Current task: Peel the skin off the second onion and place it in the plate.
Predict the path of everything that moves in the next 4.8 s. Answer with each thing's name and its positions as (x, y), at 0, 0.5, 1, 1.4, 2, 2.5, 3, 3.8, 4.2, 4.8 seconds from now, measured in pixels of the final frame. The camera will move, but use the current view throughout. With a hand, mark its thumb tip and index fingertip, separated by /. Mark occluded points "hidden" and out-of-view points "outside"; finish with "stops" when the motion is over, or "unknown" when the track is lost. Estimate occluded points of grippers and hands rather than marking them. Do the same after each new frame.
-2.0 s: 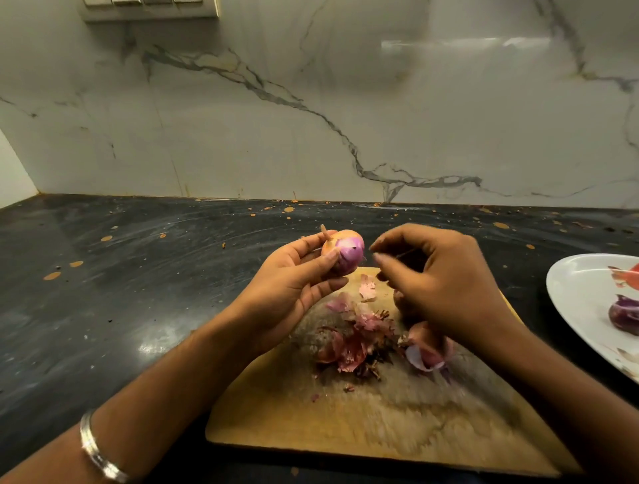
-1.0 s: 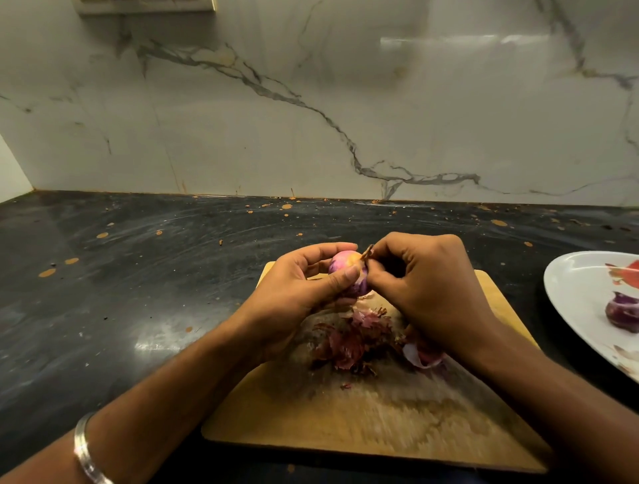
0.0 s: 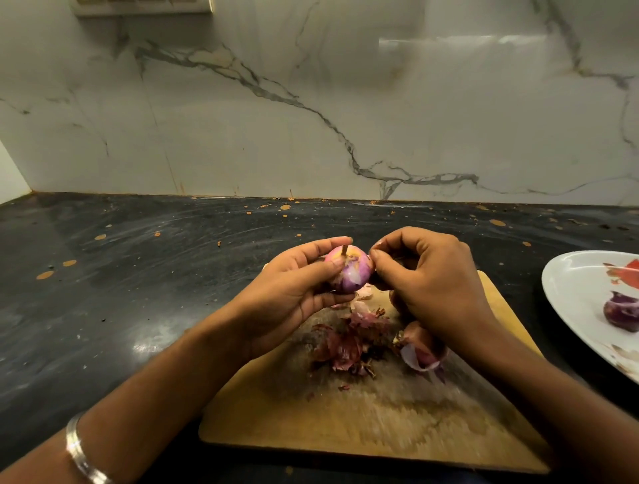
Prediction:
small red onion: (349, 268) (341, 262) (341, 260) (332, 252) (346, 262) (340, 267) (337, 268) (340, 264) (320, 255) (331, 252)
left hand: (342, 268)/(351, 244) (344, 278)/(351, 241) (341, 264)/(349, 240) (321, 246)/(334, 235) (336, 246)/(355, 249) (335, 240)/(364, 256) (327, 238)/(359, 259) (330, 242)/(358, 246) (307, 238)/(326, 232) (328, 254)/(335, 236)
right hand: (377, 252)/(372, 257) (369, 259)/(362, 251) (380, 253)/(368, 249) (376, 268)/(362, 275) (369, 261)/(369, 256) (379, 272)/(361, 266) (352, 275)/(358, 264) (356, 263)/(370, 287) (353, 270)/(361, 288) (348, 298)/(349, 295)

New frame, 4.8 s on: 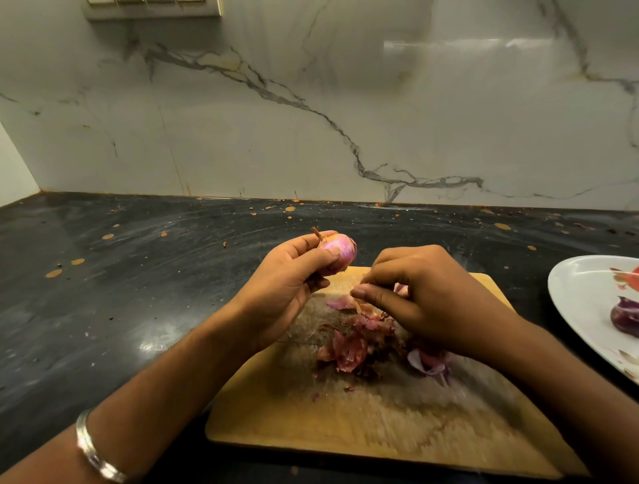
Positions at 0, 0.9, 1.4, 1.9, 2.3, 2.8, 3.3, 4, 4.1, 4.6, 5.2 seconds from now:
small red onion: (336, 253) (351, 268) (350, 270) (354, 276) (353, 269) (349, 259) (339, 258) (354, 263) (352, 261) (345, 258) (328, 258)
left hand: (334, 256)/(341, 238) (356, 269)/(363, 245) (352, 254)/(376, 254) (355, 264)/(380, 253) (352, 257)/(369, 248) (339, 252)/(356, 243) (337, 250)/(342, 243) (361, 271)/(366, 234) (358, 265)/(366, 233) (344, 250)/(366, 239) (329, 244)/(338, 243)
right hand: (354, 300)/(354, 297) (371, 265)/(370, 262) (364, 258)/(382, 280) (366, 254)/(378, 282) (381, 239)/(389, 268) (393, 250)/(399, 277) (366, 259)/(372, 258) (366, 248)/(380, 289) (364, 245)/(378, 285) (356, 243)/(362, 284) (352, 296)/(352, 287)

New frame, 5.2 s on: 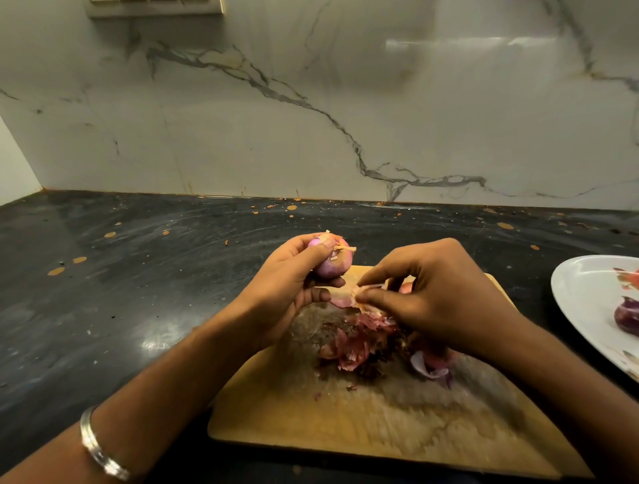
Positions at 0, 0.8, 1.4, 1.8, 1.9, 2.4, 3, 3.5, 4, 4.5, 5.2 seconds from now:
small red onion: (330, 256) (342, 267) (352, 258) (351, 260) (345, 258) (355, 266) (350, 270) (355, 260) (348, 258) (345, 265) (356, 262)
left hand: (332, 243)/(340, 242) (351, 248)/(361, 258) (357, 253)/(370, 235) (348, 249)/(360, 239) (340, 244)/(355, 243) (357, 262)/(367, 249) (364, 281)/(358, 253) (348, 256)/(360, 244) (344, 250)/(357, 238) (354, 270)/(348, 248) (349, 265)/(360, 242)
right hand: (355, 295)/(354, 286) (362, 266)/(373, 278) (360, 241)/(368, 278) (364, 256)/(374, 283) (359, 270)/(370, 282) (363, 251)/(377, 258) (369, 265)/(366, 269) (388, 243)/(386, 250) (397, 237)/(396, 243) (366, 255)/(364, 249) (393, 240)/(392, 250)

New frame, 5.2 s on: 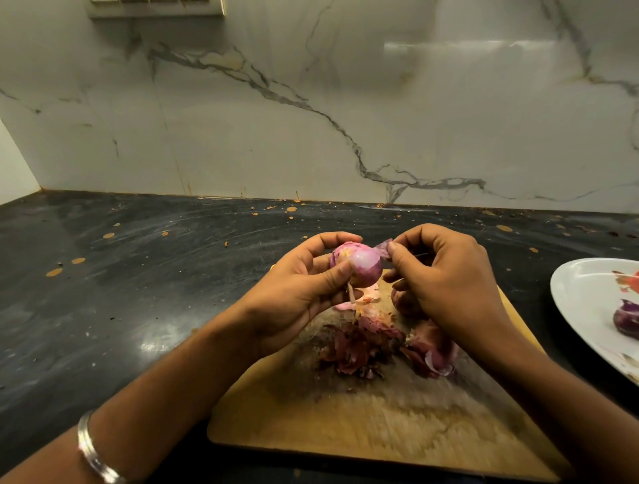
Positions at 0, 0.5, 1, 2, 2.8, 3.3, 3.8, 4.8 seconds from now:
small red onion: (356, 264) (346, 261) (339, 260) (347, 264) (350, 271) (349, 266) (356, 264) (350, 264)
left hand: (350, 268)/(360, 244) (337, 248)/(350, 240) (335, 239)/(344, 252) (341, 240)/(356, 255) (358, 262)/(355, 270) (349, 254)/(356, 261) (345, 249)/(366, 249) (335, 245)/(358, 239)
right hand: (394, 242)/(392, 252) (401, 246)/(404, 251) (364, 272)/(362, 269) (360, 265)/(357, 239) (371, 264)/(381, 276) (373, 254)/(366, 249) (388, 248)/(386, 253) (385, 249)/(387, 260)

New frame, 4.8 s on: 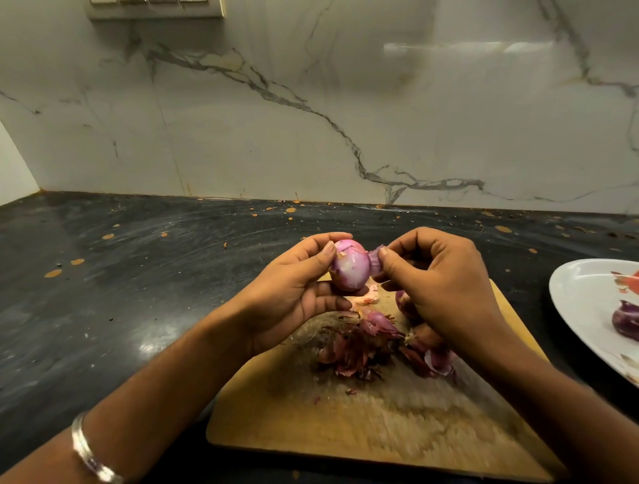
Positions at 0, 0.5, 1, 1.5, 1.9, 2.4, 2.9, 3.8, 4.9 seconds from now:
small red onion: (349, 265) (342, 262) (344, 260) (341, 254) (345, 265) (349, 272) (345, 270) (349, 263) (351, 264)
left hand: (334, 247)/(357, 240) (342, 250)/(355, 243) (333, 239)/(358, 243) (336, 252)/(345, 237) (361, 289)/(351, 248) (373, 311)/(350, 252) (373, 308)/(346, 251) (359, 288)/(358, 246) (349, 270)/(357, 241)
right hand: (384, 250)/(386, 261) (371, 260)/(366, 259) (378, 258)/(369, 258) (363, 263)/(368, 259) (370, 259)/(367, 263) (375, 260)/(375, 268) (369, 261)/(363, 265) (384, 249)/(385, 255) (371, 262)/(376, 263)

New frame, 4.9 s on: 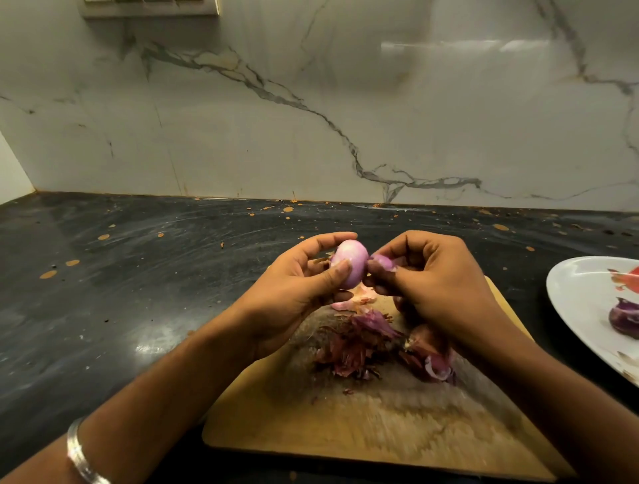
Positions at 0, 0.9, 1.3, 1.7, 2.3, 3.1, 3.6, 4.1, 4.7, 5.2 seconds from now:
left hand: (346, 269)/(354, 240) (347, 291)/(341, 234) (352, 302)/(354, 246) (352, 304)/(358, 250) (351, 299)/(360, 247) (347, 287)/(349, 240) (365, 308)/(350, 253) (360, 300)/(351, 250) (360, 297)/(353, 249) (346, 267)/(356, 238)
right hand: (368, 261)/(373, 262) (359, 262)/(364, 245) (369, 260)/(367, 267) (370, 263)/(367, 265) (369, 262)/(369, 258) (380, 255)/(371, 254) (364, 265)/(361, 274) (377, 256)/(378, 264) (371, 257)/(372, 263) (386, 249)/(386, 257)

